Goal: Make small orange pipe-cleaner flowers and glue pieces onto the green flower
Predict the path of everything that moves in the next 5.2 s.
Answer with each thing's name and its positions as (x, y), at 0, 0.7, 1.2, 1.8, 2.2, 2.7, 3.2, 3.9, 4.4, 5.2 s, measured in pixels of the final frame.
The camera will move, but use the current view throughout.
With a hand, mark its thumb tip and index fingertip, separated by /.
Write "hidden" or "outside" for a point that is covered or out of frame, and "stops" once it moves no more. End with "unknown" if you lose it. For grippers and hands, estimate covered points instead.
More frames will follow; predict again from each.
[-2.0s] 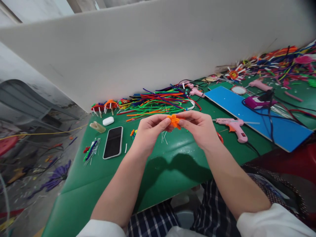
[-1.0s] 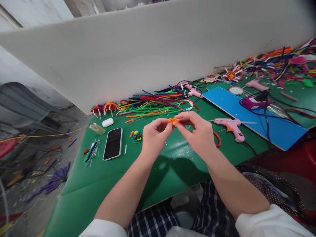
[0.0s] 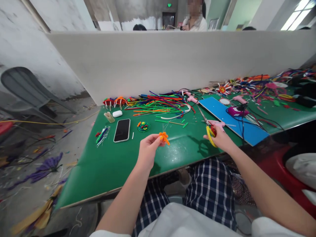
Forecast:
orange pipe-cleaner flower: (164, 137) (170, 147) (175, 154) (178, 134) (177, 127) (177, 129) (175, 129) (175, 131) (172, 141) (173, 140)
scissors with red and yellow handles: (208, 125) (200, 151) (202, 154) (197, 139) (193, 136) (191, 136) (190, 134) (195, 131) stops
left hand: (163, 137)/(164, 137) (171, 146)/(170, 148) (173, 153)/(172, 151) (177, 137)/(177, 138) (178, 130)/(178, 131) (176, 132)/(177, 132) (175, 130)/(175, 131) (174, 133)/(174, 133) (168, 143)/(170, 141) (172, 146)/(174, 142)
right hand: (205, 136)/(210, 131) (205, 159)/(209, 146) (207, 158)/(213, 150) (202, 143)/(210, 142) (195, 138)/(199, 136) (193, 138)/(197, 136) (191, 137)/(196, 134) (181, 132)/(178, 129) (174, 142)/(175, 145) (176, 146)/(172, 144)

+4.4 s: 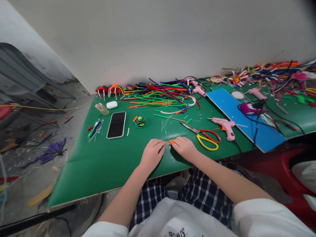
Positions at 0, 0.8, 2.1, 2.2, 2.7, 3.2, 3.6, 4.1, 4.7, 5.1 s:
scissors with red and yellow handles: (198, 132) (198, 132) (202, 131) (202, 128) (177, 129) (171, 129) (178, 130) (174, 130) (170, 128) (174, 132)
left hand: (165, 146)/(168, 143) (170, 149)/(174, 144) (167, 155)/(172, 146) (169, 157)/(173, 148) (169, 157)/(172, 152) (172, 157)/(175, 149) (173, 157)/(177, 149) (174, 156)/(176, 149) (170, 154)/(171, 145) (170, 156)/(172, 146)
right hand: (173, 145)/(174, 146) (175, 148)/(171, 146) (198, 128)/(200, 130) (196, 126)/(198, 128) (172, 127)/(176, 128) (166, 128)/(170, 127) (173, 128)/(176, 130) (169, 129)/(173, 131) (164, 127)/(168, 127) (168, 131)/(172, 132)

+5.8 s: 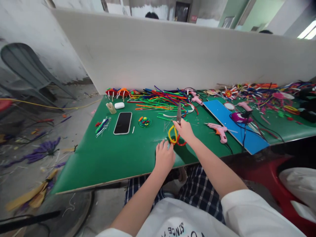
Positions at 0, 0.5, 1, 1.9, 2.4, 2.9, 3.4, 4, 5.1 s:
scissors with red and yellow handles: (178, 124) (166, 127) (180, 128) (178, 129) (185, 122) (182, 128) stops
right hand: (173, 121)/(175, 124) (164, 127)/(166, 126) (177, 126)/(178, 129) (174, 126)/(176, 128) (180, 119)/(181, 123) (177, 125)/(178, 127) (178, 127)/(179, 129) (176, 126)/(177, 128) (175, 125)/(176, 127)

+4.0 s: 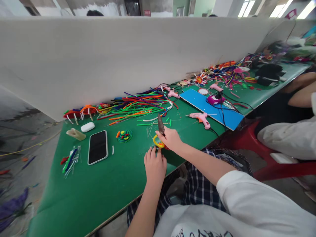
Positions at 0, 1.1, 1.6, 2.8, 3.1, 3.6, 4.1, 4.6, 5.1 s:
orange pipe-cleaner flower: hidden hidden (161, 145) (149, 133) (150, 134) (150, 134) stops
scissors with red and yellow handles: (162, 133) (162, 132) (180, 112) (180, 126) stops
left hand: (161, 156)/(160, 148) (162, 155)/(161, 147) (159, 150)/(154, 141) (147, 133)/(147, 130) (148, 132)/(148, 131) (149, 133)/(146, 127) (150, 134)/(147, 130) stops
right hand: (156, 132)/(159, 132) (155, 131)/(158, 131) (172, 113)/(175, 116) (151, 133)/(151, 133) (150, 134)/(151, 134) (152, 134)/(149, 134) stops

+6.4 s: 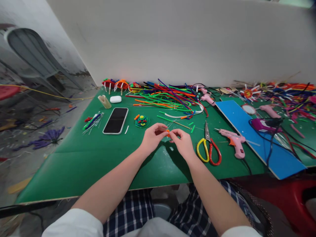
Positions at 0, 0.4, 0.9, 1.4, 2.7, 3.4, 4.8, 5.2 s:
left hand: (169, 133)/(167, 129) (169, 132)/(168, 127) (169, 132)/(168, 127) (170, 132)/(169, 131) stops

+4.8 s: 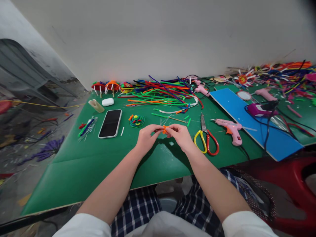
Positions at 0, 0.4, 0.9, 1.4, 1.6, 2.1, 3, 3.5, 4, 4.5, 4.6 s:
orange pipe-cleaner flower: (164, 130) (164, 131) (164, 130) (163, 130) (163, 130) (163, 131) (148, 142) (136, 141) stops
left hand: (161, 130)/(164, 129) (162, 130)/(165, 129) (162, 130)/(164, 129) (163, 130)/(159, 122) (164, 131)/(161, 123) (159, 133)/(159, 120) (106, 132)/(104, 123) (99, 137)/(96, 127) (104, 140)/(105, 135) (87, 140)/(90, 132) (89, 140)/(93, 132)
right hand: (166, 128)/(165, 130) (166, 128)/(165, 130) (166, 128)/(165, 130) (166, 128)/(165, 130) (166, 128)/(165, 132) (164, 130)/(163, 132) (148, 141)/(151, 145) (137, 140)/(139, 143) stops

